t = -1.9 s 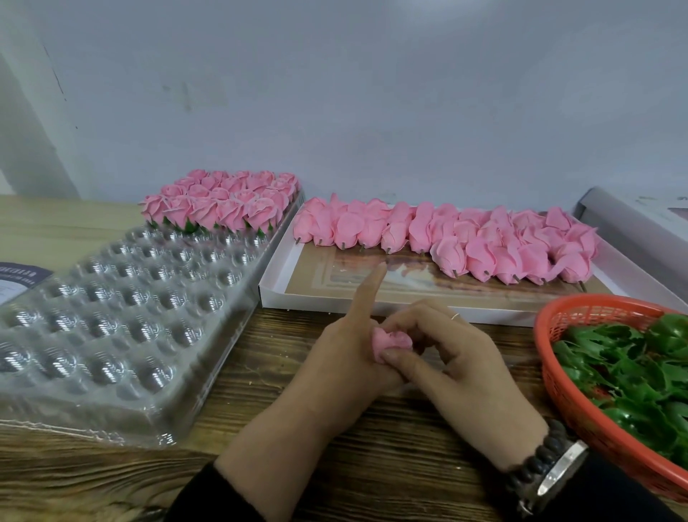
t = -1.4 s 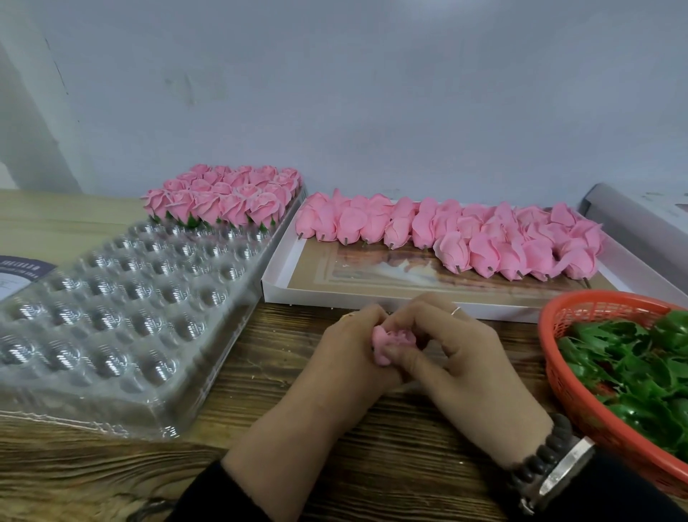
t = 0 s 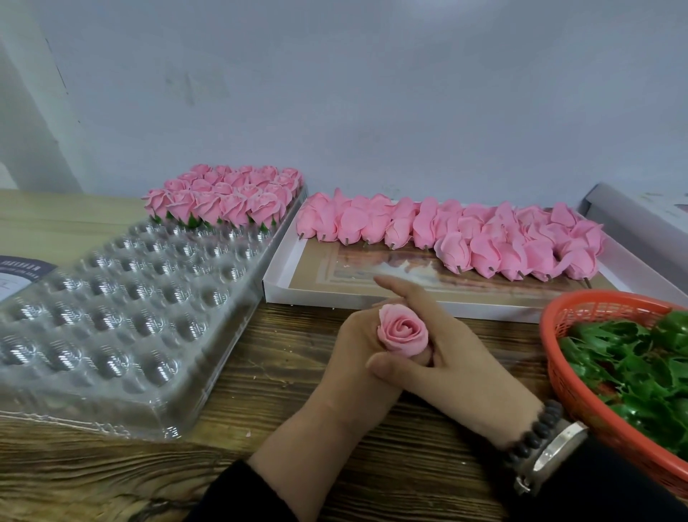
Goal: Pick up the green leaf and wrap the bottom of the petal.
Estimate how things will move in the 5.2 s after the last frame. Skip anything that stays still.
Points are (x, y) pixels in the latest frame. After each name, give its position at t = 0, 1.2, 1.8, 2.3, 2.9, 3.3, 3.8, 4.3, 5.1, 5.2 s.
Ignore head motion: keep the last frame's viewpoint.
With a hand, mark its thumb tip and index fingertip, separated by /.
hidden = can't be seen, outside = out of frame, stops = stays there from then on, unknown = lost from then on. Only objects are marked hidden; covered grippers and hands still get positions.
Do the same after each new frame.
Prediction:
pink artificial rose with green base: (403, 330) (393, 327) (404, 328) (404, 327) (403, 326) (404, 329) (405, 332) (420, 333) (412, 326) (420, 327)
left hand: (438, 345)/(438, 356) (430, 326)/(426, 344) (432, 331)/(433, 348) (412, 322)/(440, 316) (437, 337)/(426, 348) (439, 341)/(453, 343) (436, 347)/(436, 362) (438, 343)/(451, 324) (430, 329)/(447, 338) (430, 331)/(445, 339)
right hand: (367, 371)/(366, 274) (388, 311)/(367, 280) (358, 354)/(347, 290) (373, 302)/(346, 299) (370, 368)/(372, 276) (380, 306)/(351, 304) (379, 380)/(373, 273) (372, 309)/(348, 312) (384, 329)/(376, 272) (387, 321)/(372, 275)

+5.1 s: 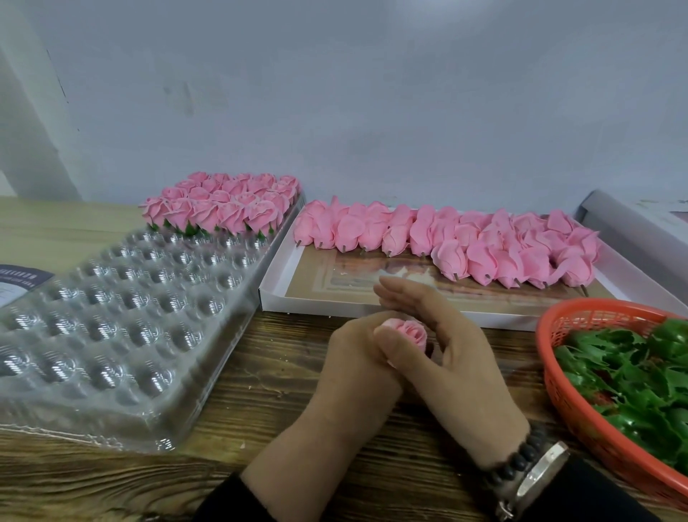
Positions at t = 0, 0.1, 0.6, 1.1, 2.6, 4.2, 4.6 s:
pink artificial rose with green base: (406, 336) (414, 337) (408, 356) (418, 342) (353, 316) (425, 349) (411, 358)
left hand: (425, 339)/(441, 349) (425, 341)/(439, 349) (428, 392)/(441, 404) (421, 344)/(439, 344) (435, 321)/(421, 294) (430, 338)/(441, 337) (411, 331)/(424, 308)
right hand: (376, 341)/(369, 282) (380, 332)/(365, 285) (358, 352)/(329, 328) (385, 322)/(362, 289) (362, 353)/(367, 318) (391, 331)/(369, 293) (368, 346)/(327, 329)

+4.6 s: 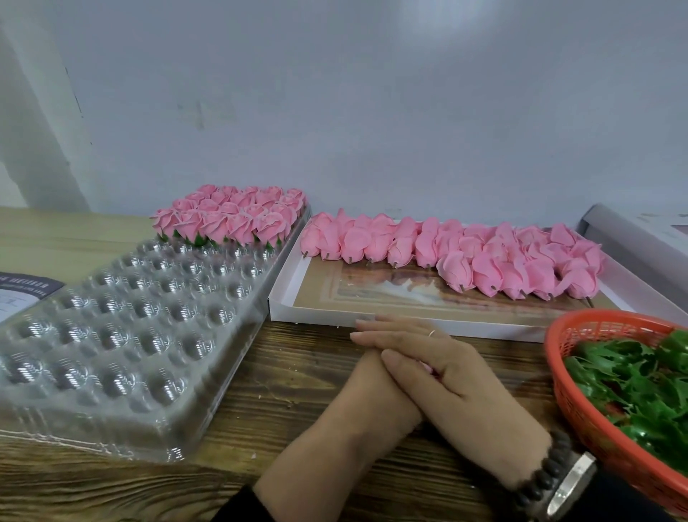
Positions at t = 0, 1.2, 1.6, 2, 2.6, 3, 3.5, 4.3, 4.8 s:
pink artificial rose with green base: (424, 367) hidden (421, 357) (420, 354) (418, 349) (416, 345) (432, 355) (369, 324) (371, 318)
left hand: (422, 340)/(435, 317) (436, 372)/(460, 370) (452, 367)/(454, 369) (420, 342)/(437, 347) (452, 383)/(463, 383) (459, 353)/(463, 365) (448, 370)/(463, 362) (428, 317)/(422, 297) (437, 316)/(440, 307)
right hand: (381, 354)/(341, 337) (392, 349)/(351, 336) (447, 311)/(409, 292) (412, 330)/(379, 309) (395, 350)/(354, 336) (446, 322)/(409, 287) (396, 344)/(359, 333) (381, 366)/(389, 318) (371, 363)/(372, 326)

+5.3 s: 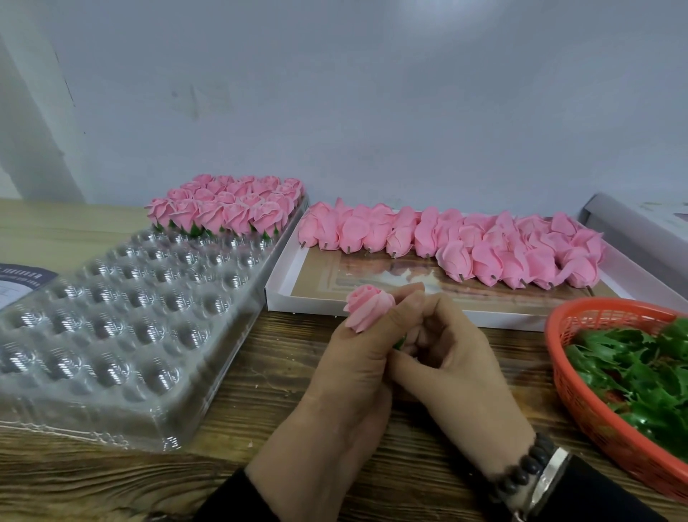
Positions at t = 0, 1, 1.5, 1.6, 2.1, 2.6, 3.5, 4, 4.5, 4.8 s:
pink artificial rose with green base: (369, 308) (405, 334) (408, 336) (408, 336) (411, 337) (405, 342) (394, 349) (401, 348) (417, 330) (422, 326)
left hand: (440, 309)/(437, 293) (435, 343)/(446, 345) (439, 340)/(455, 332) (433, 328)/(451, 319) (452, 349)/(451, 351) (434, 344)/(454, 325) (412, 371)/(421, 358) (429, 390)/(426, 352) (443, 368)/(431, 289) (424, 345)/(424, 305)
right hand: (372, 357)/(381, 318) (426, 317)/(408, 271) (402, 325)/(367, 314) (404, 324)/(369, 290) (452, 300)/(410, 281) (395, 332)/(353, 314) (383, 366)/(363, 338) (389, 361)/(379, 343) (405, 333)/(405, 323) (403, 336)/(403, 319)

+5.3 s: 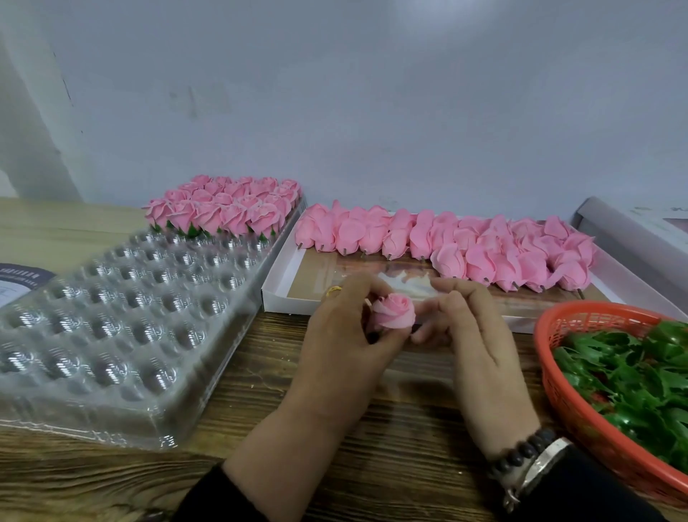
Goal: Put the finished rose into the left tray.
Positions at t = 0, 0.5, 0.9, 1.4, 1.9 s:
pink artificial rose with green base: (393, 313) (183, 133) (124, 206) (133, 213) (138, 220)
left hand: (415, 320)/(398, 303) (209, 136)/(179, 111) (142, 209)/(123, 195) (151, 211)/(131, 206) (155, 224)/(136, 217)
right hand: (439, 290)/(428, 281) (345, 335)/(343, 327) (343, 339)/(337, 315) (334, 344)/(328, 315) (338, 348)/(329, 310)

